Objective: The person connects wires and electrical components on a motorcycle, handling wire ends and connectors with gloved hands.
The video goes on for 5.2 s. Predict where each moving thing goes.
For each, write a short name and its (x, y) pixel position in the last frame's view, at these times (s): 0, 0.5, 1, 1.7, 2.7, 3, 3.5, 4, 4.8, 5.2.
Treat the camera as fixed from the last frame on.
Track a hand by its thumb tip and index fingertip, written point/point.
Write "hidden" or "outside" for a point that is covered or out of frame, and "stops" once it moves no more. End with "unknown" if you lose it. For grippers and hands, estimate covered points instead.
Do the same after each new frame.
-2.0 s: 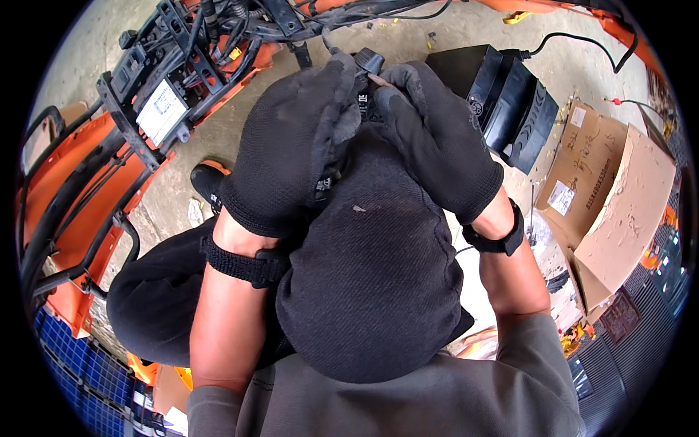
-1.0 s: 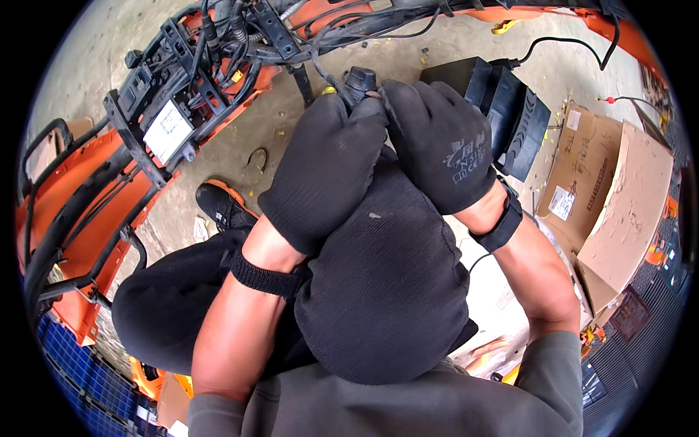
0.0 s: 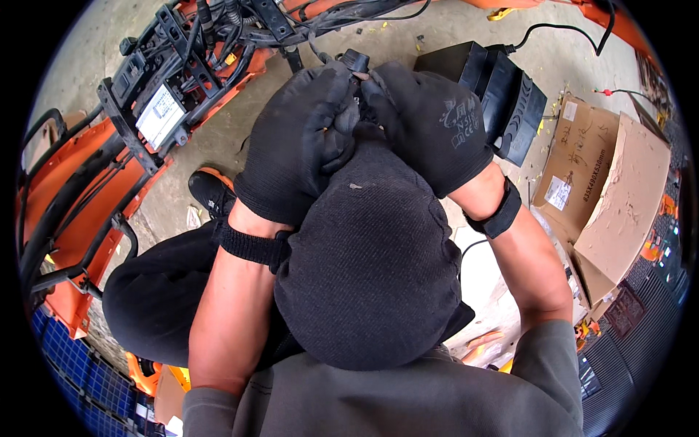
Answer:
black wiring connector with cap and cable: (349, 72) (345, 61) (351, 62) (357, 63) (358, 70) (350, 93) (319, 77) (315, 78) (314, 81) (316, 85)
thin flat metal pry tool: (363, 76) (365, 69) (373, 70) (375, 72) (376, 73) (359, 93) (352, 7) (355, 54) hidden hidden
left hand: (353, 126)/(353, 71) (365, 98)/(360, 83) (361, 85)/(363, 87) (356, 87)/(366, 91) (358, 124)/(364, 109) (335, 152)/(349, 119) (280, 107)/(312, 77) (297, 114)/(302, 104) (304, 123)/(315, 94) (319, 123)/(319, 86)
right hand: (373, 100)/(386, 88) (372, 93)/(386, 80) (369, 84)/(389, 76) (375, 92)/(391, 73) (379, 90)/(391, 79) (375, 107)/(377, 86) (367, 65)/(351, 26) (326, 75)/(305, 52) (302, 60)/(300, 63) (308, 57)/(312, 51)

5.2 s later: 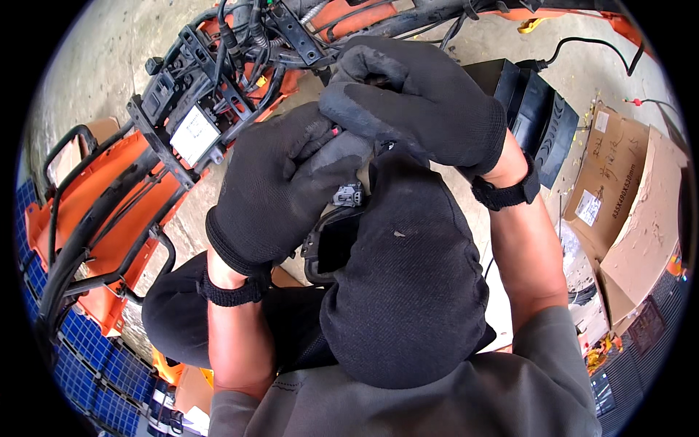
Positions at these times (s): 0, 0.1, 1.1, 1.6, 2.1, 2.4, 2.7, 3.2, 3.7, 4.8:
black wiring connector with cap and cable: (347, 127) (351, 127) (396, 113) (414, 101) (386, 117) (382, 118) (383, 126) (392, 134) (398, 126) (392, 123)
left hand: (352, 165)/(350, 124) (359, 161)/(353, 118) (366, 145)/(367, 92) (388, 120)/(389, 85) (353, 134)/(352, 88) (346, 151)/(362, 83) (356, 166)/(357, 102) (352, 119)/(381, 132) (383, 150)/(375, 120) (363, 108)/(372, 111)
right hand: (338, 102)/(342, 89) (344, 96)/(339, 92) (398, 124)/(391, 73) (420, 103)/(412, 55) (420, 82)/(403, 70) (413, 81)/(400, 70) (424, 73)/(403, 61) (408, 92)/(381, 81) (419, 96)/(386, 86) (391, 86)/(373, 89)

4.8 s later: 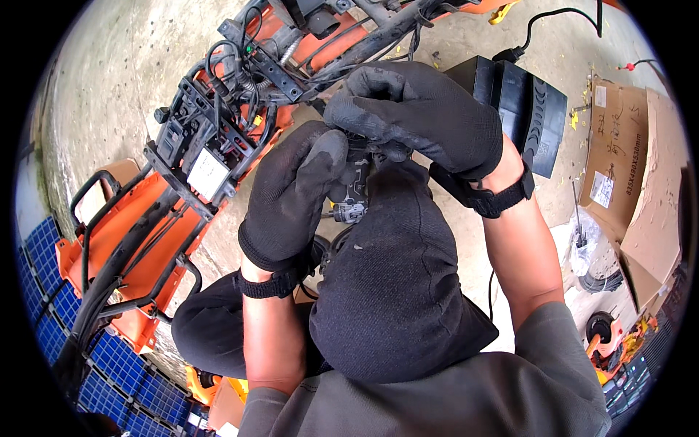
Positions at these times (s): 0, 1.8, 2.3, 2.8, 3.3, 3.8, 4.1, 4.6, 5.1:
thin flat metal pry tool: hidden (395, 129) (384, 137) (377, 142) (366, 137) hidden hidden hidden hidden
left hand: (328, 139)/(346, 137) (351, 194)/(346, 153) (372, 166)/(356, 132) (365, 158)/(354, 139) (368, 157)/(352, 134) (367, 147)/(348, 143) (361, 142)/(347, 139) (365, 148)/(355, 138) (365, 165)/(348, 148)
right hand: (345, 116)/(337, 119) (347, 155)/(356, 162) (406, 99)/(386, 96) (394, 157)/(394, 137) (380, 150)/(391, 139) (378, 138)/(387, 125) (374, 133)/(386, 125) (381, 136)/(388, 123) (368, 132)/(373, 129)

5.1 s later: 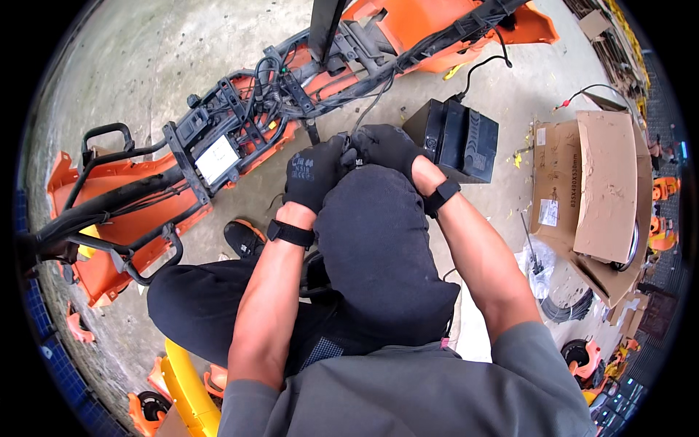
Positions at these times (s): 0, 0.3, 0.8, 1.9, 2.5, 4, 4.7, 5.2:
black wiring connector with cap and cable: (348, 151) (347, 150) (323, 132) (337, 137) (347, 142) (375, 151) (360, 145) (346, 140)
left hand: (352, 159)/(342, 147) (348, 154)/(338, 145) (311, 154)/(322, 132) (324, 165)/(328, 113) (337, 169)/(336, 125) (351, 144)/(361, 153) (345, 134)/(354, 147) (322, 130)/(336, 148)
right hand: (356, 140)/(357, 144) (353, 135)/(356, 143) (361, 102)/(346, 87) (347, 128)/(334, 109) (363, 125)/(345, 117) (397, 126)/(383, 128) (402, 130)/(382, 122) (392, 135)/(376, 119)

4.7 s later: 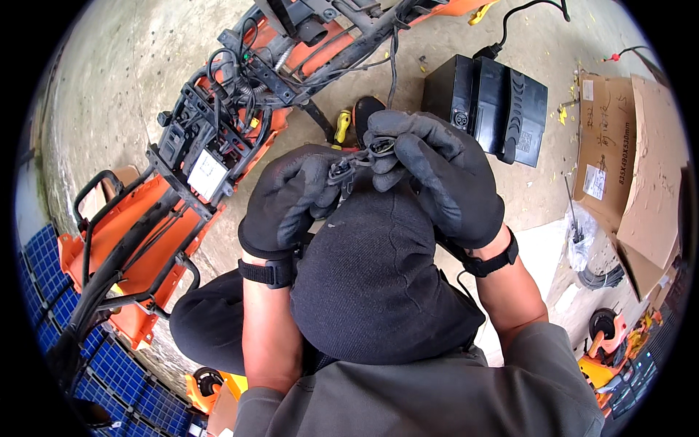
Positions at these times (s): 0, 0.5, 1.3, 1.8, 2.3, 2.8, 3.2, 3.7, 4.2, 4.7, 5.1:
black wiring connector with cap and cable: (347, 168) (328, 160) (299, 161) (278, 143) (274, 130) (284, 114) (293, 121) (284, 141) (311, 149) (319, 149) (328, 148)
thin flat metal pry tool: hidden hidden hidden (350, 117) (364, 109) (398, 91) (360, 87) (318, 132) (325, 153) (334, 155) (352, 157)
left hand: (319, 163)/(345, 159) (294, 148)/(322, 162) (269, 155)/(300, 158) (247, 146)/(271, 145) (252, 121)/(277, 109) (273, 138)/(272, 118) (285, 160)/(283, 146) (266, 160)/(270, 120) (294, 173)/(297, 154) (300, 161)/(316, 150) (316, 167)/(323, 149)
right hand: (407, 140)/(377, 123) (393, 148)/(366, 122) (371, 146)/(347, 122) (332, 137)/(315, 122) (369, 127)/(352, 117) (447, 130)/(396, 86) (384, 98)/(371, 85) (335, 137)/(312, 118) (347, 167)/(347, 144) (357, 166)/(363, 150) (374, 163)/(372, 155)

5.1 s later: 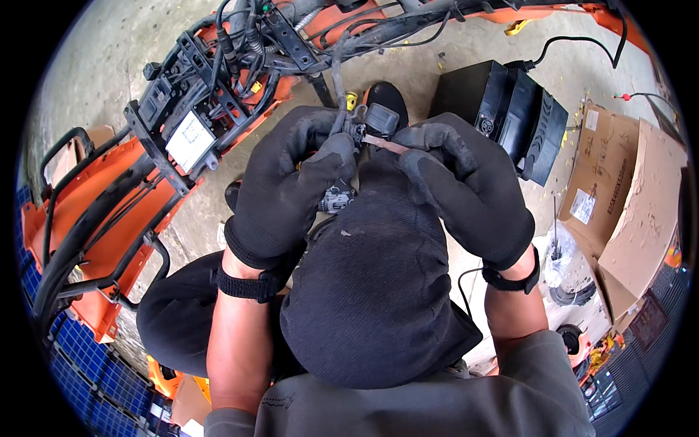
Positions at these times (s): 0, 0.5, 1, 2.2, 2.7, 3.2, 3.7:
black wiring connector with cap and cable: (358, 129) (374, 129) (384, 133) stops
thin flat metal pry tool: (389, 145) (406, 148) (401, 142) (401, 135) (401, 134) (397, 133) (393, 132)
left hand: (343, 149)/(349, 129) (352, 161)/(357, 134) (372, 147)/(379, 143) (381, 170)/(379, 145) (384, 166)/(381, 138) (384, 162)/(383, 136) (391, 165)/(384, 138)
right hand: (418, 158)/(411, 147) (426, 152)/(419, 141) (425, 143)/(416, 132) (420, 150)/(414, 141) (420, 149)/(411, 141) (424, 149)/(413, 142) (415, 143)/(408, 137)

